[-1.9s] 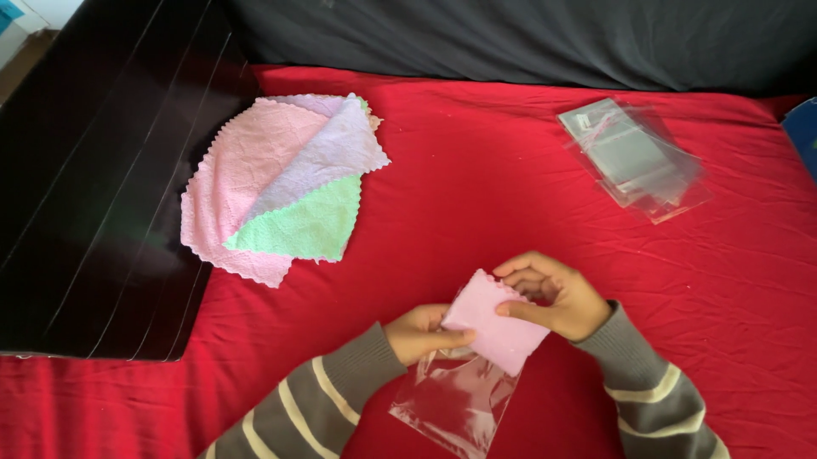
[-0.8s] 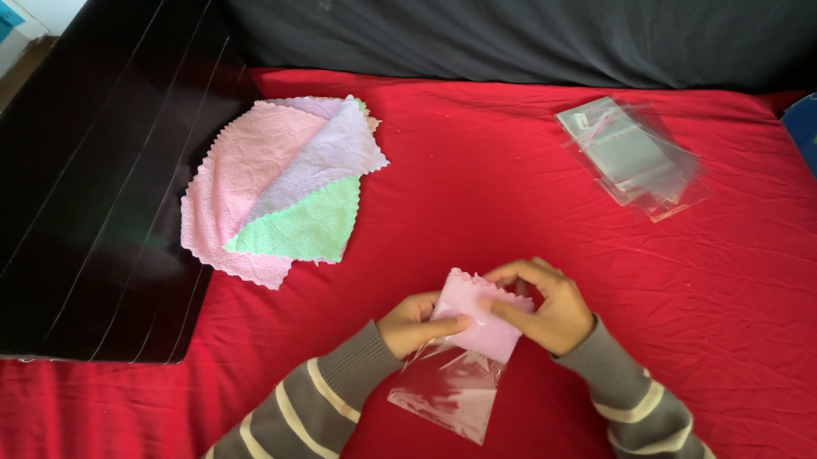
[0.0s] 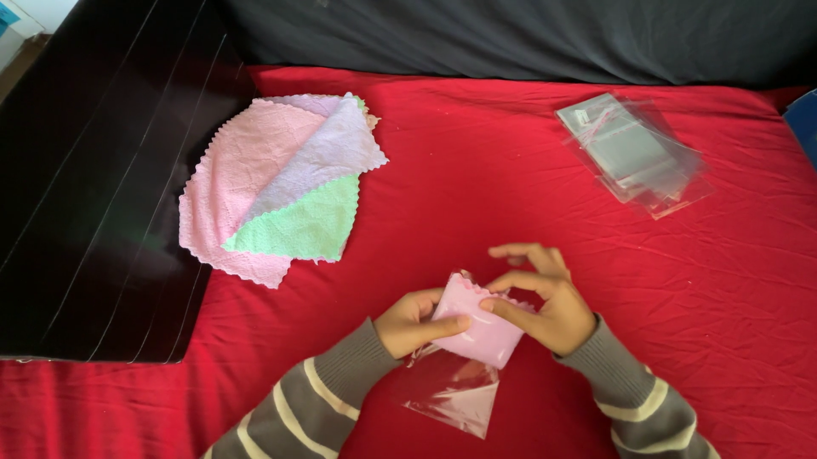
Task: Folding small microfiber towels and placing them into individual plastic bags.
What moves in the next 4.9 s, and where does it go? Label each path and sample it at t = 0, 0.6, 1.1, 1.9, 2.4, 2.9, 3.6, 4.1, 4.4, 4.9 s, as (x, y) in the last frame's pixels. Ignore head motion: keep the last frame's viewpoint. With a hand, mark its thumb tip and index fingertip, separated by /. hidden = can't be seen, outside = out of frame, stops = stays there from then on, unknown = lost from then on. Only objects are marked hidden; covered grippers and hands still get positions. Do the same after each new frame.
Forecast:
folded pink microfiber towel: (479, 321) (470, 334) (491, 293) (435, 276) (430, 273) (428, 269) stops
clear plastic bag: (463, 360) (464, 354) (471, 303) (407, 263) (408, 259) (406, 257) (416, 264) (412, 259) (414, 261) (424, 269)
left hand: (471, 322)/(476, 307) (473, 323)/(479, 294) (410, 261)/(439, 252) (420, 272)/(442, 252) (408, 263)/(432, 246) (406, 261)/(431, 243) (431, 282)/(460, 262) (416, 268)/(451, 253) (417, 276)/(442, 258) (438, 297)/(456, 286)
right hand: (485, 307)/(490, 294) (476, 318)/(481, 305) (521, 280)/(523, 257) (479, 294)/(462, 273) (459, 323)/(444, 291) (448, 344)/(430, 301) (435, 345)/(436, 304) (444, 328)/(426, 303) (428, 362)/(416, 306) (424, 383)/(417, 301)

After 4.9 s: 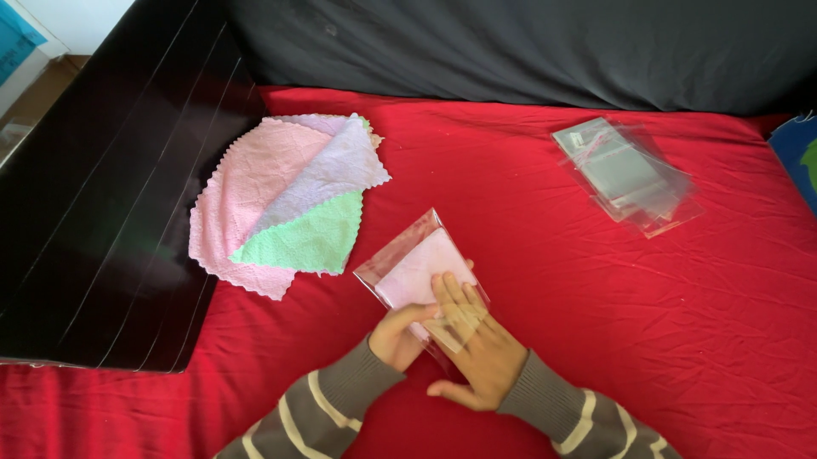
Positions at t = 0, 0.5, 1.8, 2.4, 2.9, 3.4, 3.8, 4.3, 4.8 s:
folded pink microfiber towel: (425, 278) (427, 274) (463, 299) (456, 323) stops
clear plastic bag: (425, 280) (436, 290) (475, 275) (459, 297) stops
left hand: (438, 307)/(456, 297) (453, 311)/(475, 285) (436, 291)/(443, 278) (424, 280)/(409, 253) (489, 364)/(450, 282) (478, 353)/(446, 282) (425, 295)/(435, 269) (420, 307)/(431, 295) (409, 297)/(424, 287)
right hand: (425, 392)/(418, 311) (422, 395)/(422, 305) (492, 285)/(490, 269) (496, 275)/(491, 274) (452, 326)/(455, 282) (454, 325)/(455, 283) (487, 299)/(463, 274) (486, 305)/(466, 292) (508, 306)/(482, 283)

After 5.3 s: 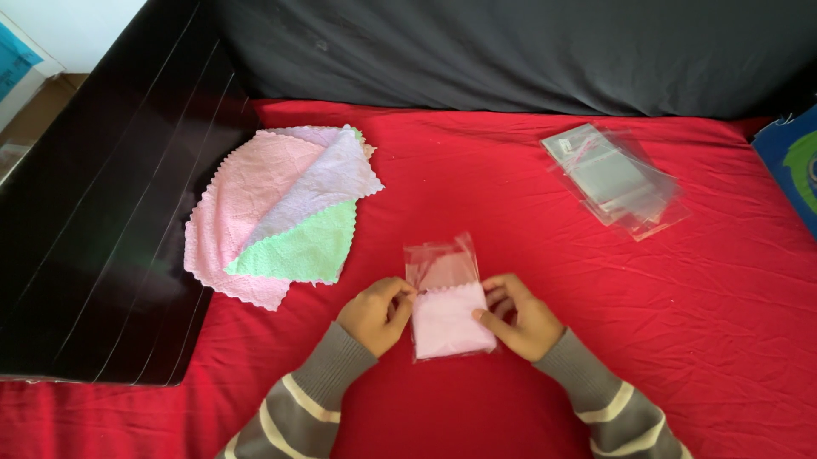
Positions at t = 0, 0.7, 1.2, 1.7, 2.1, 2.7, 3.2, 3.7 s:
folded pink microfiber towel: (452, 320) (478, 308) (465, 311) (473, 314) (472, 324) (469, 324) (466, 327) (464, 309)
clear plastic bag: (448, 300) (472, 289) (463, 287) (468, 291) (467, 300) (465, 301) (463, 302) (464, 285)
left hand: (409, 301)/(411, 293) (424, 303)/(431, 295) (472, 349)/(461, 290) (474, 344)/(462, 279) (449, 315)/(452, 293) (452, 327)/(449, 285) (403, 276)/(411, 249) (433, 302)/(421, 284)
right hand: (479, 316)/(484, 289) (443, 354)/(437, 308) (470, 340)/(467, 290) (490, 294)/(475, 273) (507, 287)/(493, 281) (500, 302)/(481, 294) (500, 301)/(481, 295) (498, 304)/(505, 278)

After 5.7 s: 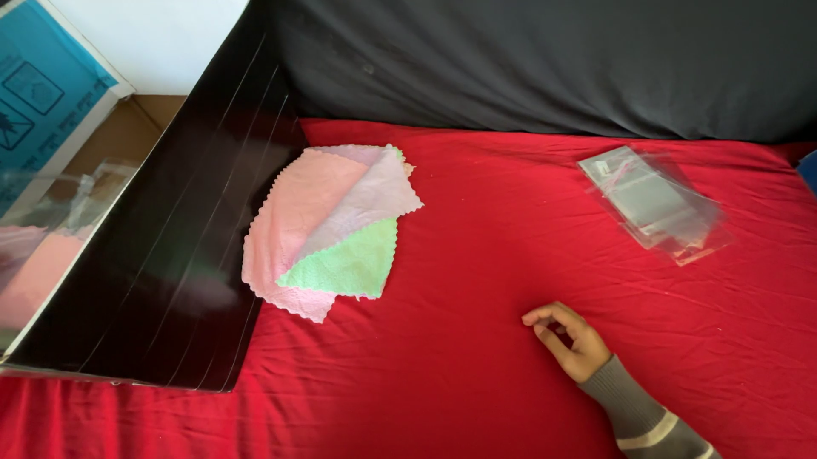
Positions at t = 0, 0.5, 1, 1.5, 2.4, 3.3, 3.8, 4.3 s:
green and lavender microfiber towel: (354, 227) (354, 227) (354, 227) (354, 227) (463, 316) (515, 325) (507, 356) (507, 356)
right hand: (538, 327)/(526, 323) (538, 329)/(525, 325) (539, 328)/(526, 324) (539, 334)/(527, 332) (546, 335)/(570, 285) (618, 362)/(600, 342) (606, 419)/(603, 416) (503, 349)/(497, 306)

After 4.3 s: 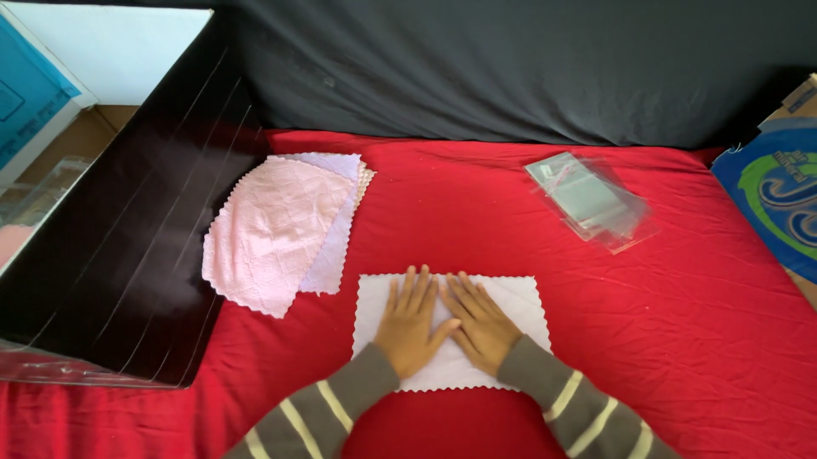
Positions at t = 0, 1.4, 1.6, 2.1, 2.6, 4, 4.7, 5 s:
left hand: (454, 321)/(435, 278) (403, 339)/(393, 294) (462, 337)/(454, 289) (393, 313)/(389, 276) (473, 397)/(461, 330) (394, 312)/(375, 273) (422, 393)/(415, 334) (390, 402)/(376, 341)
right hand: (451, 329)/(445, 290) (505, 325)/(499, 292) (454, 322)/(446, 285) (520, 309)/(517, 274) (445, 394)/(439, 341) (507, 321)/(518, 284) (501, 393)/(505, 339) (548, 397)/(560, 345)

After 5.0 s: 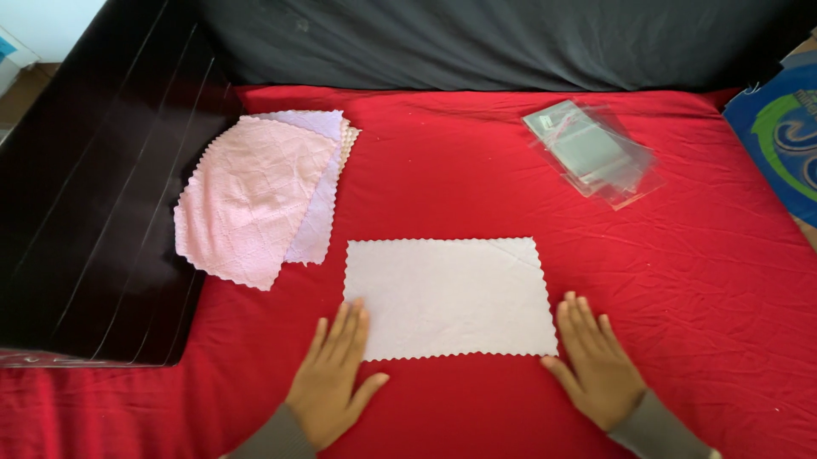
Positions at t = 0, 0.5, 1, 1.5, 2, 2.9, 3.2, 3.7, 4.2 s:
green and lavender microfiber towel: (447, 297) (444, 298) (449, 325) (467, 319) (450, 275) stops
left hand: (386, 372)/(367, 312) (342, 357)/(354, 350) (341, 381)/(346, 384) (351, 249)/(355, 248) (387, 228)/(390, 209) (396, 261)/(382, 227) (456, 330)/(447, 275) (394, 305)/(367, 259) (444, 273)/(432, 233)
right hand: (546, 359)/(559, 306) (566, 354)/(543, 339) (571, 381)/(560, 379) (570, 246)/(558, 241) (509, 226)/(507, 205) (512, 260)/(514, 227) (454, 328)/(448, 279) (538, 283)/(533, 245) (464, 277)/(453, 242)

